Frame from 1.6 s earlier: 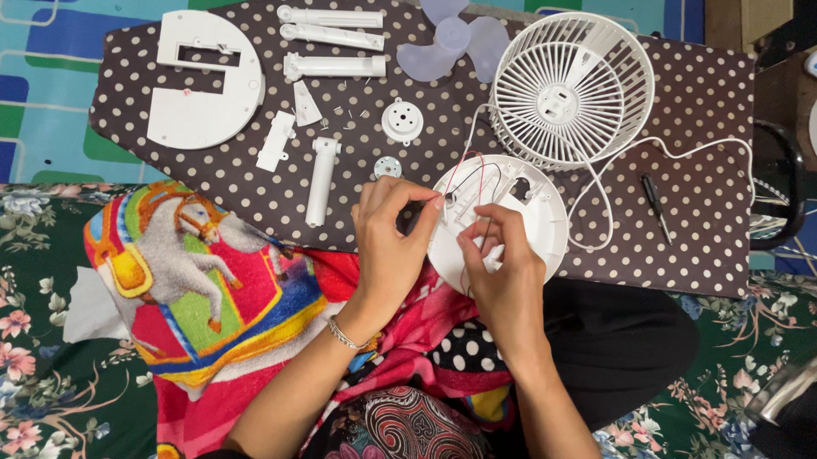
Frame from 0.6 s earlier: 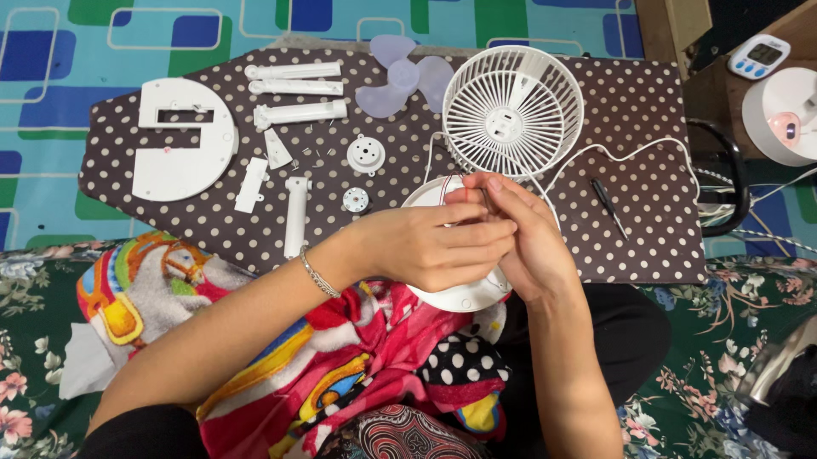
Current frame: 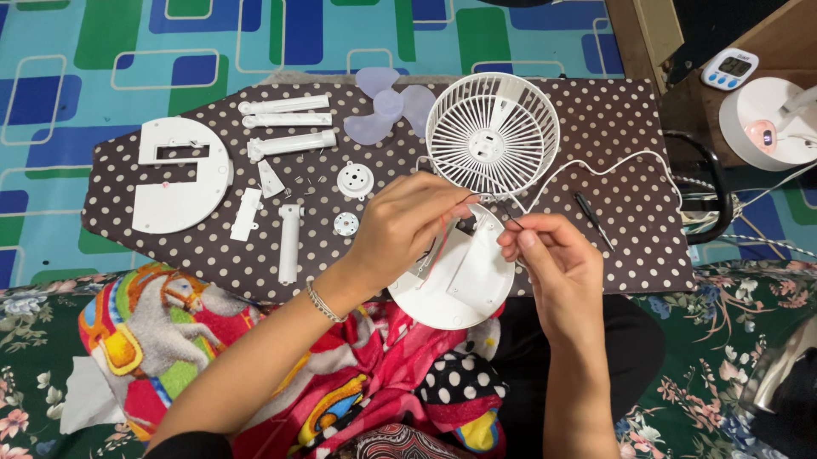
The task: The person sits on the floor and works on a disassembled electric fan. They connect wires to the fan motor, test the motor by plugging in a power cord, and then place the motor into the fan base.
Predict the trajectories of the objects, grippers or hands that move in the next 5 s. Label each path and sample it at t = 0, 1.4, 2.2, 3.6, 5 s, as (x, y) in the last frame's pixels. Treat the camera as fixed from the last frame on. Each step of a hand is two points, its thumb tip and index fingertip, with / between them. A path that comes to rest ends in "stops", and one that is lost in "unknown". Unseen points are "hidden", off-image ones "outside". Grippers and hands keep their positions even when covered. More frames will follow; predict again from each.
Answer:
thin black wire: (509, 219) (507, 260) (492, 253) (494, 245) (473, 253)
left hand: (463, 215)/(468, 193) (489, 267)/(487, 252) (473, 257)/(473, 245) (473, 252)/(475, 235) (456, 261)/(456, 248)
right hand: (526, 232)/(514, 222) (529, 258)/(536, 247) (528, 242)/(537, 243) (517, 239)/(528, 235) (488, 248)/(493, 247)

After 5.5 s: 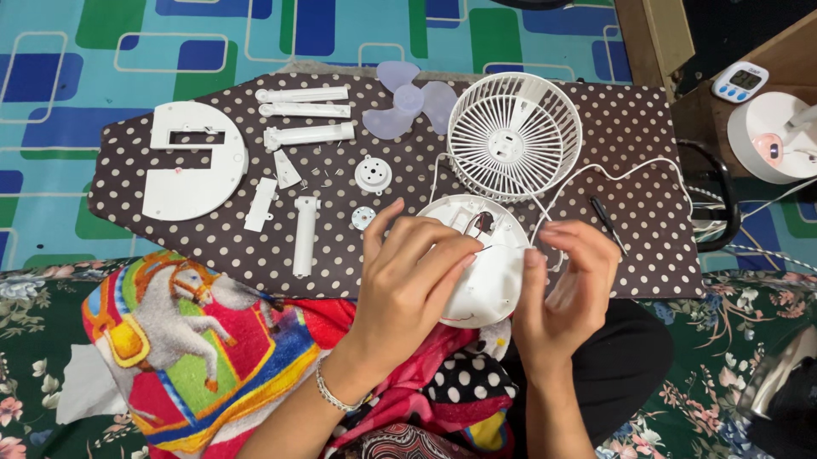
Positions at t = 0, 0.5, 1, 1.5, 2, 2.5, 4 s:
thin black wire: (485, 249) (489, 250) (501, 253) (467, 261) (434, 270) hidden (427, 287)
left hand: (468, 259)/(474, 246) (470, 260)/(473, 248) (464, 258)/(474, 235) (490, 256)/(518, 211) (470, 223)/(471, 215) (430, 312)/(443, 325) (351, 229)/(367, 203)
right hand: (531, 251)/(549, 238) (501, 248)/(508, 244) (545, 249)/(551, 245) (700, 253)/(706, 260) (572, 245)/(579, 235) (445, 307)/(418, 284) (503, 251)/(499, 247)

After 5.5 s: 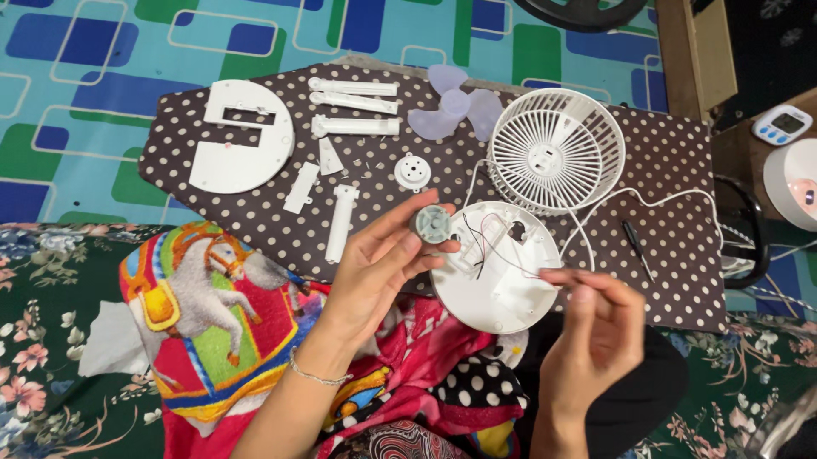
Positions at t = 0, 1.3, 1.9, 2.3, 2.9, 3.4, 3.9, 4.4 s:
small round grey fan motor: (433, 224) (492, 280) (482, 277) (484, 290) (476, 251) (489, 263) stops
thin black wire: (506, 259) hidden (493, 302) (493, 301) (493, 300) (497, 301) (507, 304) (507, 256)
left hand: (418, 238)/(432, 198) (485, 278)/(510, 260) (468, 280)/(498, 259) (469, 296)/(498, 262) (476, 274)/(470, 229) (483, 289)/(471, 246) (464, 258)/(478, 229) (469, 258)/(482, 240)
right hand: (584, 286)/(587, 276) (516, 305)/(531, 283) (520, 260)/(500, 249) (515, 253)/(506, 250) (527, 258)/(516, 252) (524, 265)/(515, 255) (512, 276)/(526, 260) (514, 273)/(537, 254)

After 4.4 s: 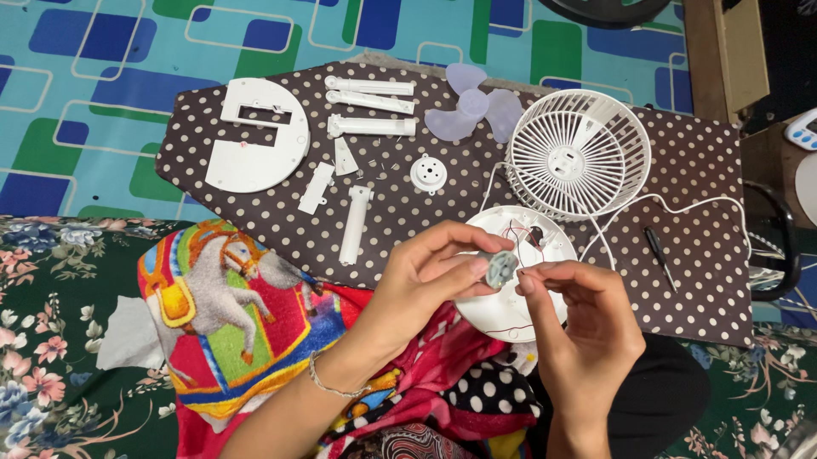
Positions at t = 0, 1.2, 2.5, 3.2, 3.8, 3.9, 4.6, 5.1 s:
small round grey fan motor: (499, 268) (506, 271) (506, 252) (509, 257) (511, 253) (509, 248) (503, 238) (509, 262)
thin black wire: (521, 264) (553, 308) (552, 296) (553, 300) (565, 285) (562, 291) (523, 274) (559, 293)
left hand: (481, 266)/(495, 247) (505, 259)/(503, 251) (508, 255)/(497, 238) (506, 253)/(494, 236) (507, 249)/(512, 230) (506, 246)/(509, 227) (503, 241)/(506, 223) (503, 245)/(520, 245)
right hand: (527, 281)/(552, 263) (522, 283)/(541, 276) (519, 272)/(563, 265) (518, 276)/(565, 263) (539, 261)/(589, 256) (535, 266)/(583, 256) (540, 273)/(590, 269) (541, 269)/(598, 280)

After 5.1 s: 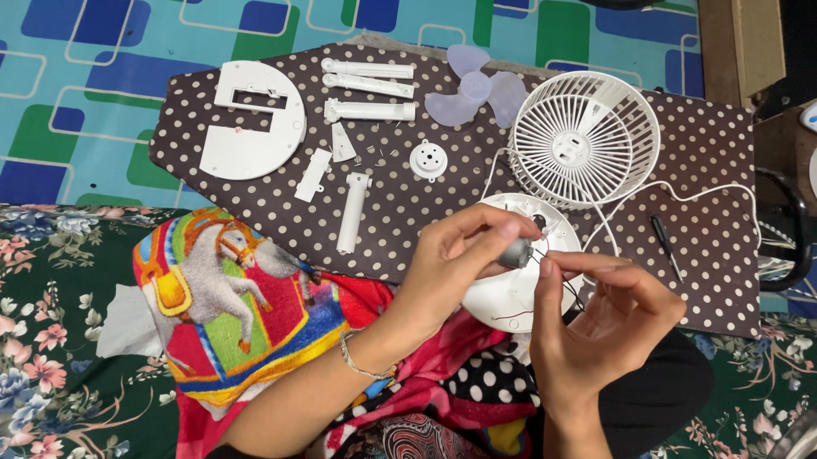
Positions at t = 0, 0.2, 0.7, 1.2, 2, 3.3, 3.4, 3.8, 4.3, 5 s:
small round grey fan motor: (514, 251) (519, 254) (507, 247) (508, 245) (510, 237) (530, 263) (531, 263) (533, 263) (535, 267) (534, 272)
thin black wire: (566, 284) (566, 286) (537, 264) (568, 281) (533, 267) (560, 307) (560, 307) (563, 307) (569, 303) (570, 304)
left hand: (509, 234)/(526, 234) (523, 249)/(529, 236) (508, 228)/(522, 226) (521, 249)/(529, 237) (500, 228)/(517, 213) (517, 264)/(527, 247) (518, 263)/(527, 247) (522, 263)/(528, 248) (525, 259)/(531, 249) (528, 261)/(532, 254)
right hand: (547, 259)/(607, 271) (541, 258)/(604, 270) (550, 261)/(602, 263) (542, 259)/(587, 249) (553, 257)/(575, 249) (539, 274)/(550, 274) (538, 275)/(551, 275) (539, 276)/(553, 275) (546, 273)/(562, 270) (546, 274)/(560, 271)

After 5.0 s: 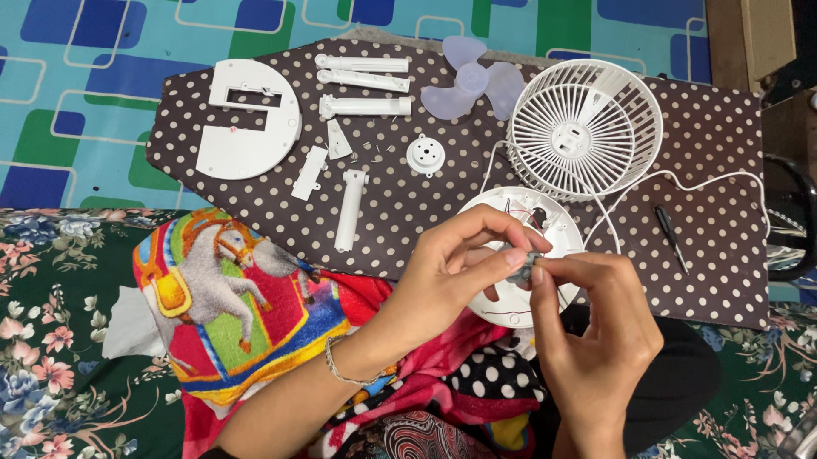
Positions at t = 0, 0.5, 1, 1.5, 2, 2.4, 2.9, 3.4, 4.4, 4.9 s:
small round grey fan motor: (525, 266) (528, 253) (523, 240) (523, 239) (525, 242) (533, 247) (533, 234) (537, 225) stops
thin black wire: (562, 298) (556, 299) (551, 300) (546, 301) (552, 302) (581, 274) (575, 270) (560, 281) (569, 273) (578, 276)
left hand: (518, 255)/(523, 247) (519, 262)/(525, 236) (524, 267)/(522, 214) (510, 242)/(518, 221) (516, 241)/(521, 224) (527, 248)/(544, 220) (524, 235)/(537, 209) (524, 226)/(535, 198) (522, 222)/(542, 200) (525, 241)/(540, 204)
right hand: (537, 268)/(551, 265) (549, 263)/(563, 265) (546, 259)/(558, 261) (525, 258)/(539, 257) (525, 267)/(541, 260) (552, 261)/(565, 253) (545, 251)/(562, 245) (534, 257)/(545, 252) (548, 250)/(559, 244) (553, 252)/(568, 245)

